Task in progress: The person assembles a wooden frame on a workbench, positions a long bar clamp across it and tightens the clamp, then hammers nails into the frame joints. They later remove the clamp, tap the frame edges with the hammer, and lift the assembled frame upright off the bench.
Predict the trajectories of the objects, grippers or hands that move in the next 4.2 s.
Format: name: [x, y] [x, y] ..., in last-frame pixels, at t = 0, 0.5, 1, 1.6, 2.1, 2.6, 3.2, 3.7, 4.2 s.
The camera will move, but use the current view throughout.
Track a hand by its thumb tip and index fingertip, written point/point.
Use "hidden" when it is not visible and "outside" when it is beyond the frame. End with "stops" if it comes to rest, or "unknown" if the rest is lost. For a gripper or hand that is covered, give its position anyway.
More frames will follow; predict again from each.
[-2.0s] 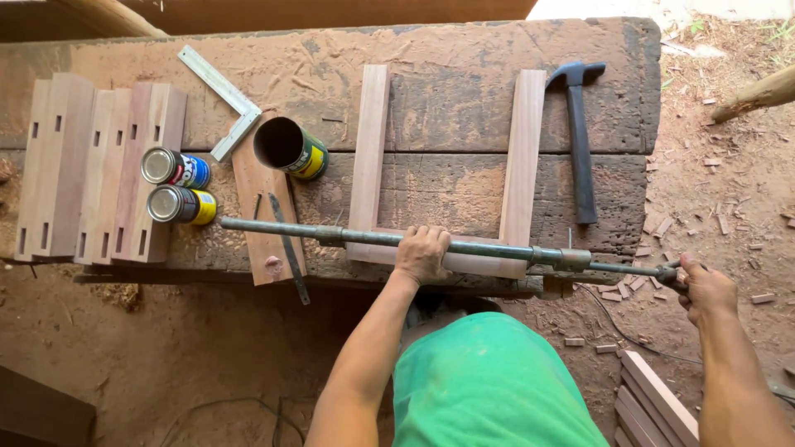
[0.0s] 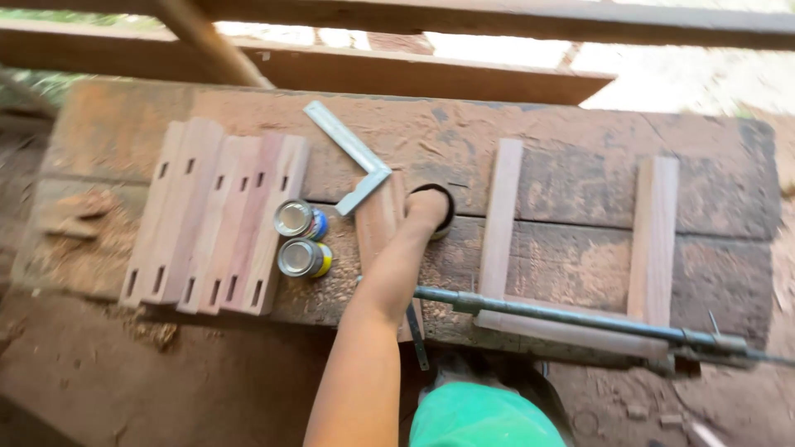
claw hammer: hidden hidden outside outside hidden hidden [588, 435] [584, 411] [556, 384]
small nail: hidden hidden hidden [474, 317] [484, 318] [484, 318] [485, 315] [492, 315] [492, 314]
left hand: [456, 202]/[459, 202] [443, 206]/[444, 204] [434, 232]/[433, 221] [478, 323]/[478, 316] [485, 320]/[485, 315] [486, 318]/[487, 312] [487, 315]/[488, 308] [494, 315]/[494, 308] [495, 314]/[495, 308]

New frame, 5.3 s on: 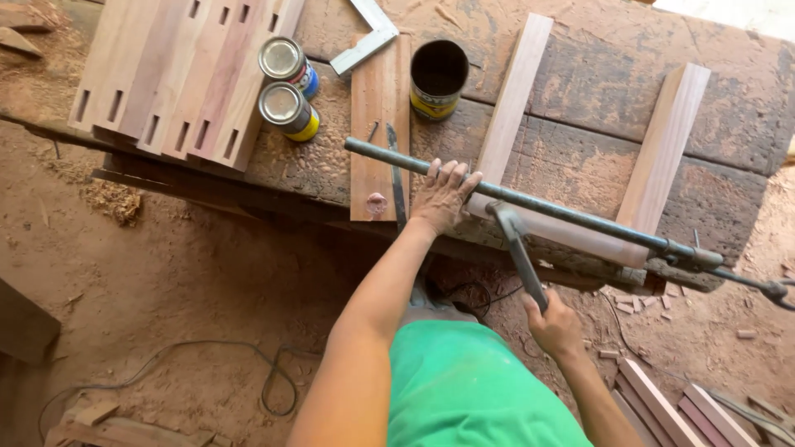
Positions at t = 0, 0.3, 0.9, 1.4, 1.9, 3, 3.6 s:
claw hammer: [522, 258] [608, 268] [571, 257] [519, 253] [591, 318] [529, 255] [515, 252]
right hand: [531, 303]/[542, 305] [568, 320]/[565, 314] [556, 323]/[555, 320] [523, 300]/[529, 308] [550, 330]/[553, 318] [535, 309]/[534, 316] [522, 297]/[526, 311]

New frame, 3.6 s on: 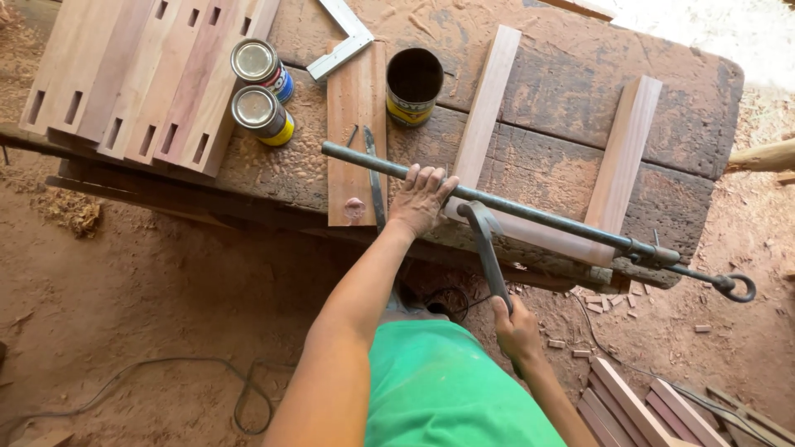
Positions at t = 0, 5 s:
left hand: [443, 219]/[455, 177] [529, 257]/[523, 253]

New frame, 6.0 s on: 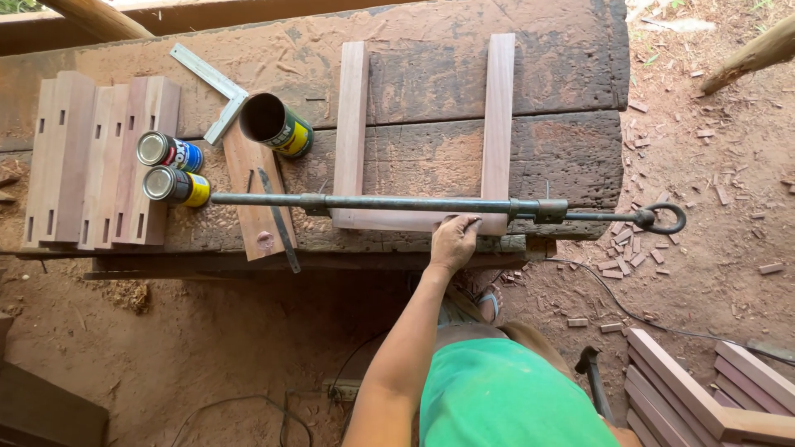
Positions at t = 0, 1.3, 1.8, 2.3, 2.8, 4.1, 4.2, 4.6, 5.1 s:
claw hammer: [595, 380] [589, 370] [592, 364] [595, 358] [598, 351] [620, 301] [543, 253] [662, 279] [545, 240]
left hand: [478, 223]/[478, 218] [481, 214]/[478, 212] [483, 215]/[481, 213] [484, 217]/[482, 215] [486, 218]/[484, 216] [447, 230]/[435, 167] [446, 225]/[436, 176] stops
right hand: [596, 425]/[590, 407] outside/[584, 435] unknown

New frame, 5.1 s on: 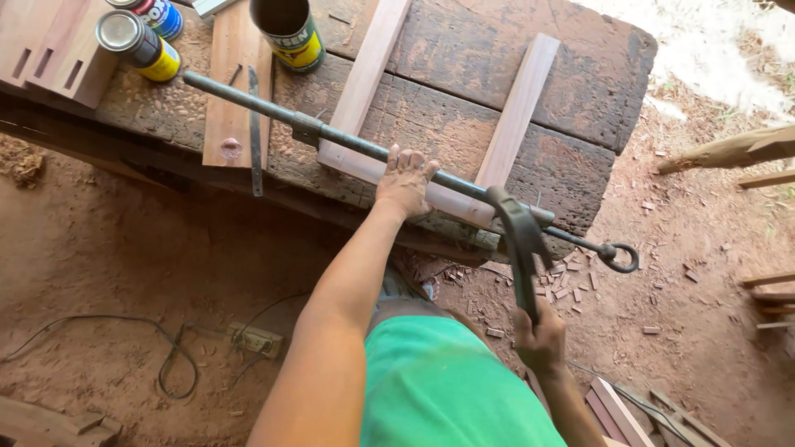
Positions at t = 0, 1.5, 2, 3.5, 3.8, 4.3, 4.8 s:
claw hammer: [522, 255] [619, 366] [581, 309] [503, 262] [529, 257] [514, 275] [584, 184]
right hand: [517, 305]/[520, 307] [543, 341]/[544, 324] [533, 330]/[533, 325] [505, 301]/[510, 312] [521, 312]/[517, 321] [515, 324]/[512, 338] [549, 210]/[557, 210]

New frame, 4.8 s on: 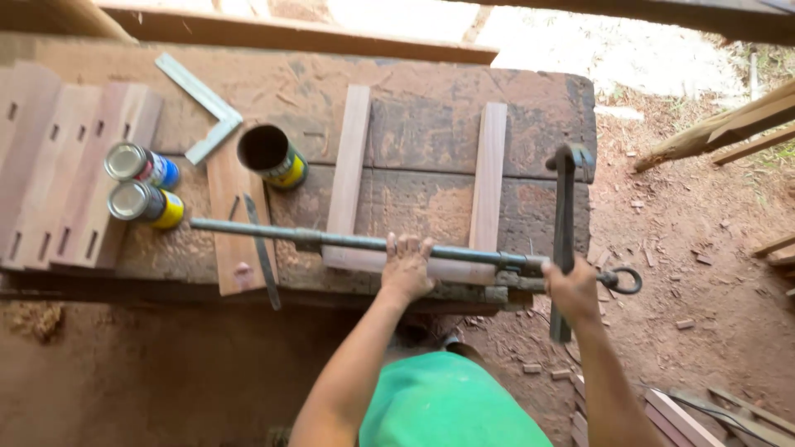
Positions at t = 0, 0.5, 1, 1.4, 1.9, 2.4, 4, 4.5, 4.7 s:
claw hammer: [565, 223] [539, 177] [540, 169] stops
long metal bar clamp: [422, 250] [422, 250] [416, 239] [444, 243] [429, 247] [450, 254] [598, 115] [602, 124] [602, 124]
left hand: [436, 283]/[430, 241] [401, 267]/[396, 238] [437, 258]/[420, 244] [447, 249]/[434, 243] [455, 253]/[439, 247] [451, 255]/[442, 253] [365, 366]/[351, 364] [394, 356]/[379, 353] [375, 347]/[362, 343]
right hand: [544, 267]/[551, 263] [540, 222]/[558, 209] [593, 264]/[601, 266] [611, 273]/[614, 287] [618, 284]/[616, 287] [667, 289]/[639, 270] [563, 199]/[587, 193] [563, 195]/[578, 181] [526, 210]/[536, 182]

